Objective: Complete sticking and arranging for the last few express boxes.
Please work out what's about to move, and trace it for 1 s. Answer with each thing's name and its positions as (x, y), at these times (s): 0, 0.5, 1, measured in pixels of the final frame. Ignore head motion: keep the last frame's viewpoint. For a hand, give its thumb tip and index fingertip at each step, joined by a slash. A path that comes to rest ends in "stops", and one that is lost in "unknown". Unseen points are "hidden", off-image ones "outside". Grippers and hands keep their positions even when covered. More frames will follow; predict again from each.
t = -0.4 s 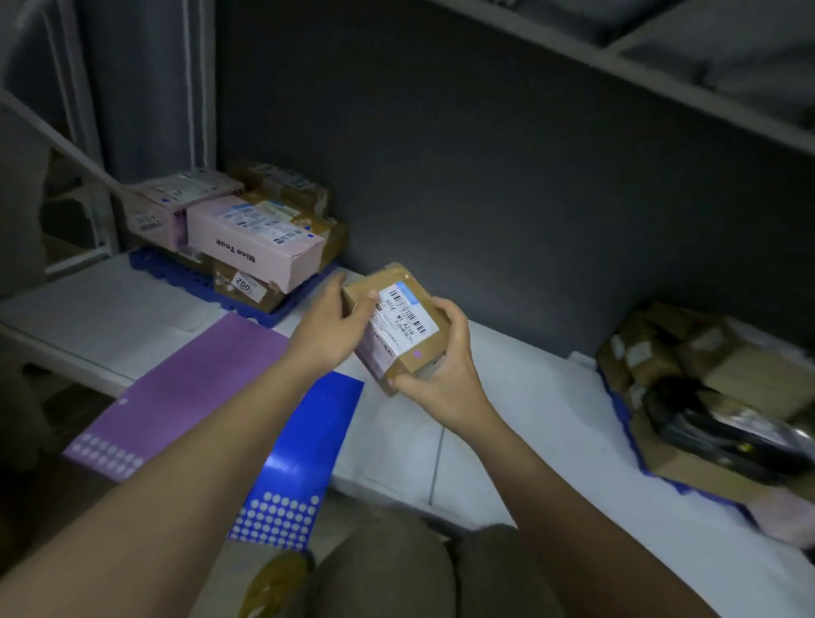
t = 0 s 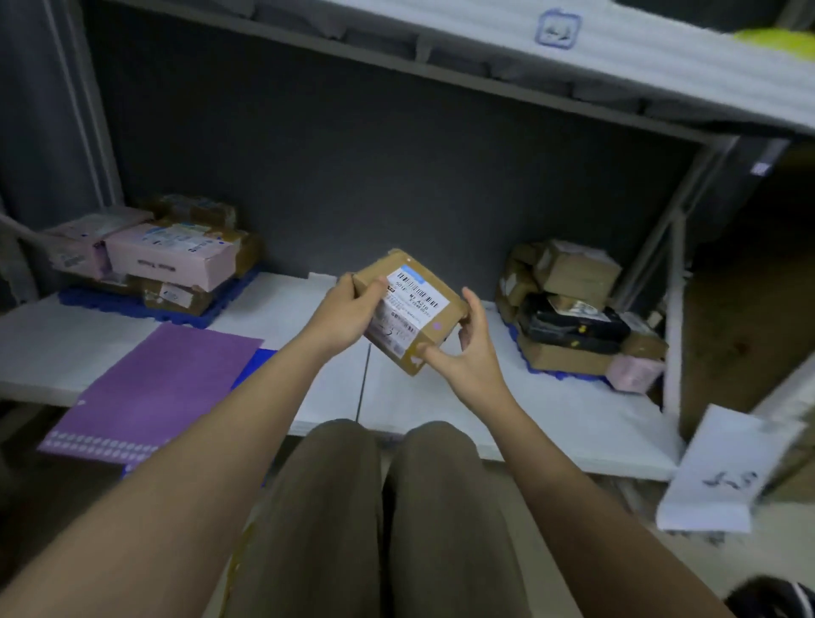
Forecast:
small brown cardboard box with white shipping label: (409, 310) (631, 340) (690, 312)
left hand: (384, 273)/(377, 280) (620, 299)/(590, 309) (613, 311)/(618, 305)
right hand: (410, 347)/(459, 286) (631, 367)/(677, 338) (679, 317)/(727, 318)

